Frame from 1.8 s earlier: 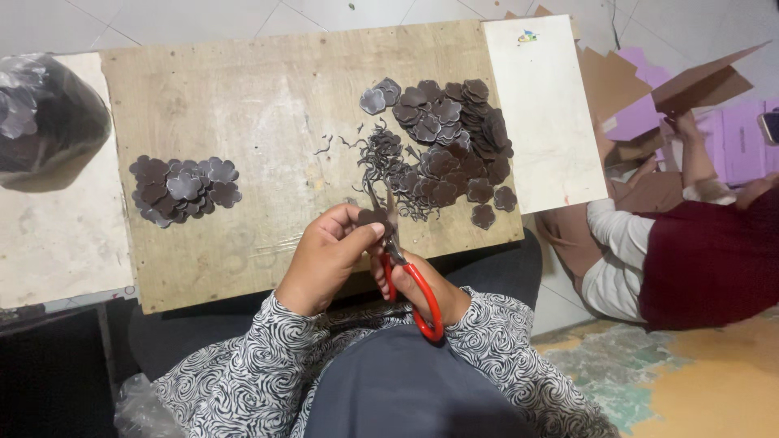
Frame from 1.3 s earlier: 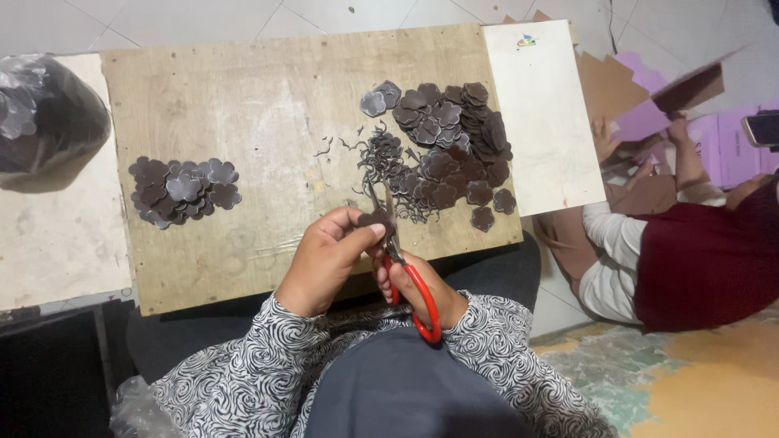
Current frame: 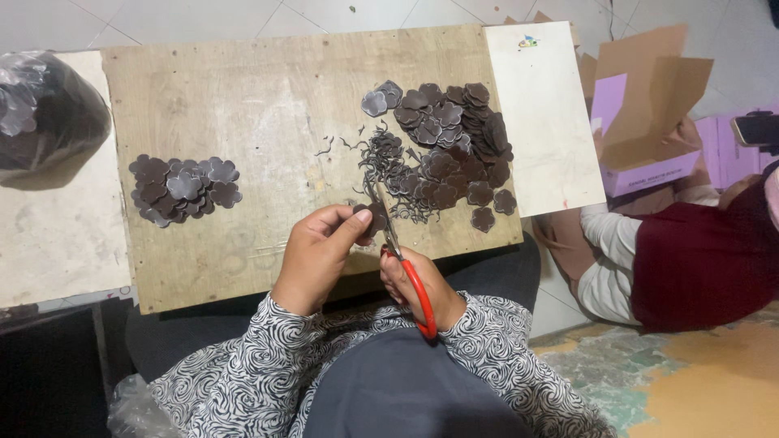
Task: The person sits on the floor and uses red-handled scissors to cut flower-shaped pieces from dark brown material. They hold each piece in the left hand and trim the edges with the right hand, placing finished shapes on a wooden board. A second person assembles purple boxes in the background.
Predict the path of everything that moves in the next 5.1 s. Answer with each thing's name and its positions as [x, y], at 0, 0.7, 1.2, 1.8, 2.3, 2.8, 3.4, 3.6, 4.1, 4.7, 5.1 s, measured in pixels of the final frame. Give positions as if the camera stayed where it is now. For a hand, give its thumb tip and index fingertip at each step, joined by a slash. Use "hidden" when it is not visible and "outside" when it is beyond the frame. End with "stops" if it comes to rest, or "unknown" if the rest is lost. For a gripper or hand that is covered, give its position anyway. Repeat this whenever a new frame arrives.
red-handled scissors: [393, 246] [388, 244] [386, 245] [413, 226] [468, 188] [465, 192] [464, 196] [464, 194] [464, 196] [460, 193] [460, 191]
dark brown flower-shaped piece: [369, 218] [362, 217] [356, 214] [344, 205] [289, 198] hidden hidden hidden hidden hidden hidden
left hand: [364, 216]/[371, 223] [354, 213]/[364, 214] [351, 215]/[353, 208] [331, 208]/[340, 200] [281, 196]/[276, 188] [354, 257]/[295, 209] [416, 208]/[369, 149] [420, 198]/[382, 136] [412, 197]/[409, 172] [381, 176]/[373, 151] [390, 183]/[386, 163]
right hand: [388, 256]/[388, 279] [387, 259]/[387, 284] [387, 260]/[387, 284] [413, 237]/[409, 262] [472, 191]/[453, 218] [469, 194]/[447, 220] [478, 192]/[456, 220] [476, 191]/[455, 219] [478, 191]/[457, 217] [469, 196]/[448, 215] [457, 203]/[441, 214]

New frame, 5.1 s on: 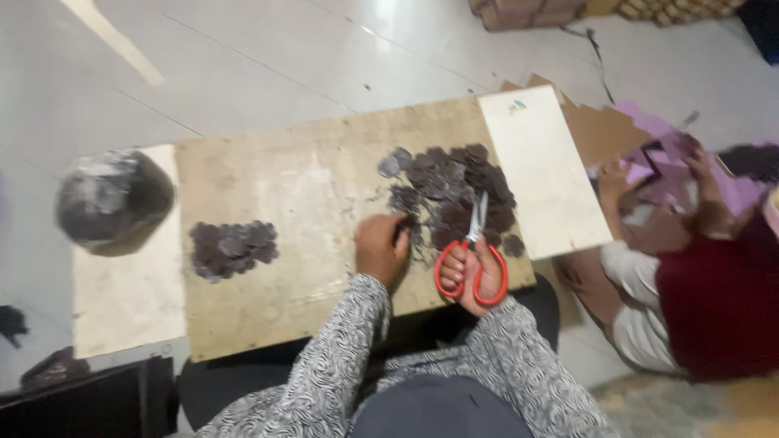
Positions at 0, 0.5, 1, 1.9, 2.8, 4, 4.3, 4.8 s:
red-handled scissors: [472, 236] [456, 225] [479, 213] [472, 231] [426, 272] stops
dark brown flower-shaped piece: [405, 223] [411, 229] [430, 219] [418, 246] [415, 230] [417, 233] [415, 232] [407, 235]
left hand: [407, 232]/[402, 214] [396, 231]/[400, 221] [403, 240]/[397, 204] [396, 237]/[421, 214] [403, 237]/[397, 228] [413, 248]/[401, 248] [412, 248]/[401, 247] [402, 250]/[392, 247]
right hand: [470, 247]/[457, 259] [425, 243]/[428, 249] [437, 227]/[450, 228] [427, 249]/[444, 250] [401, 307]/[408, 290] [432, 299]/[412, 299] [436, 297]/[416, 308] [430, 300]/[423, 312]

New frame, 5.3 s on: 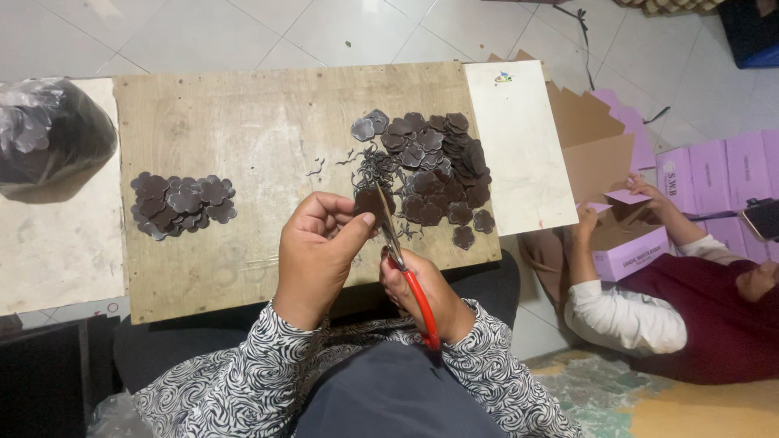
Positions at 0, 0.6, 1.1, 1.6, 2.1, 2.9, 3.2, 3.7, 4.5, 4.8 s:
dark brown flower-shaped piece: [374, 204] [376, 209] [376, 210] [372, 211] [374, 219] [376, 230] [373, 230] [382, 232] stops
left hand: [367, 218]/[359, 210] [372, 224]/[362, 219] [370, 224]/[363, 218] [370, 224]/[361, 221] [375, 231]/[373, 229] [379, 234]/[378, 235] [376, 235]/[376, 234] [381, 237]/[380, 237] [384, 229]/[381, 230] [382, 227]/[380, 226]
right hand: [390, 272]/[388, 285] [391, 278]/[386, 284] [390, 273]/[386, 285] [389, 273]/[384, 286] [396, 285]/[373, 281] [402, 288]/[370, 280] [401, 285]/[382, 293] [412, 290]/[373, 281] [394, 272]/[386, 283] [396, 270]/[385, 282]

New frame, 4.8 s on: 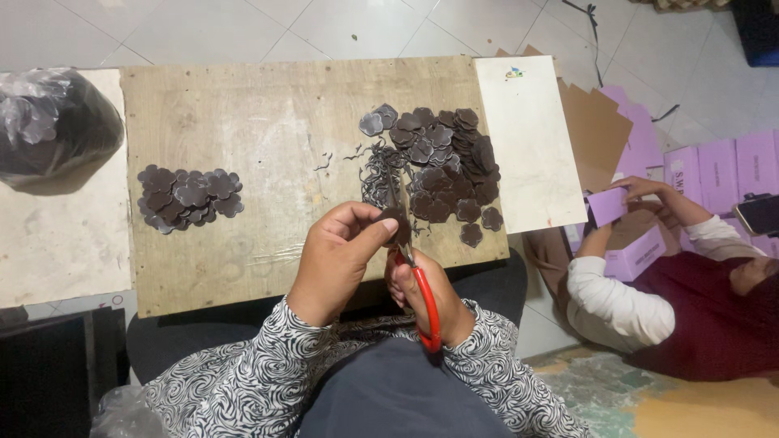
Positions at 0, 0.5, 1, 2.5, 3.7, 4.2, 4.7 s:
dark brown flower-shaped piece: [393, 226] [385, 226] [373, 218] [364, 224] [368, 218] stops
left hand: [390, 224]/[387, 223] [380, 223]/[380, 220] [371, 216]/[374, 216] [365, 221]/[367, 226] [370, 215]/[371, 221] [366, 215]/[373, 217] [376, 224]/[379, 228]

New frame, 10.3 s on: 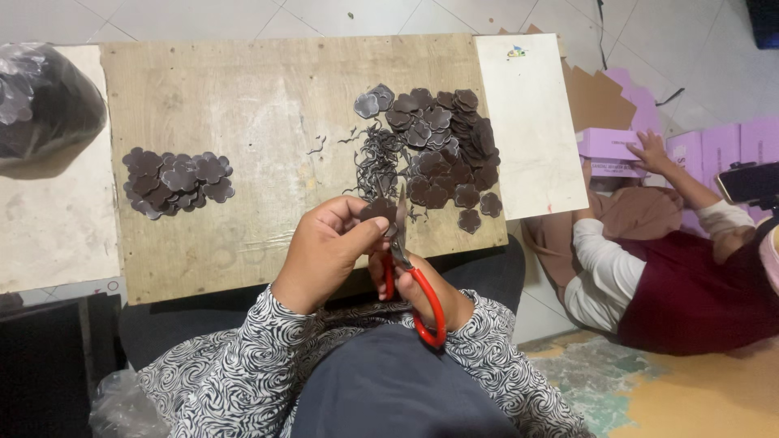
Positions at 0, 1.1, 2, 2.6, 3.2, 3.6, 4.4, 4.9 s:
dark brown flower-shaped piece: [379, 217] [387, 223] [382, 220] [373, 216] [364, 212] [358, 211] [350, 208] [350, 204]
left hand: [379, 222]/[381, 224] [383, 226]/[387, 223] [379, 221]/[380, 219] [368, 217]/[370, 215] [361, 211]/[363, 210] [358, 209]/[361, 208] [354, 206]/[357, 207] [352, 202]/[355, 203]
right hand: [408, 277]/[377, 280] [411, 274]/[375, 267] [402, 263]/[392, 274] [399, 263]/[395, 277] [392, 261]/[388, 277] [389, 260]/[385, 277] stops

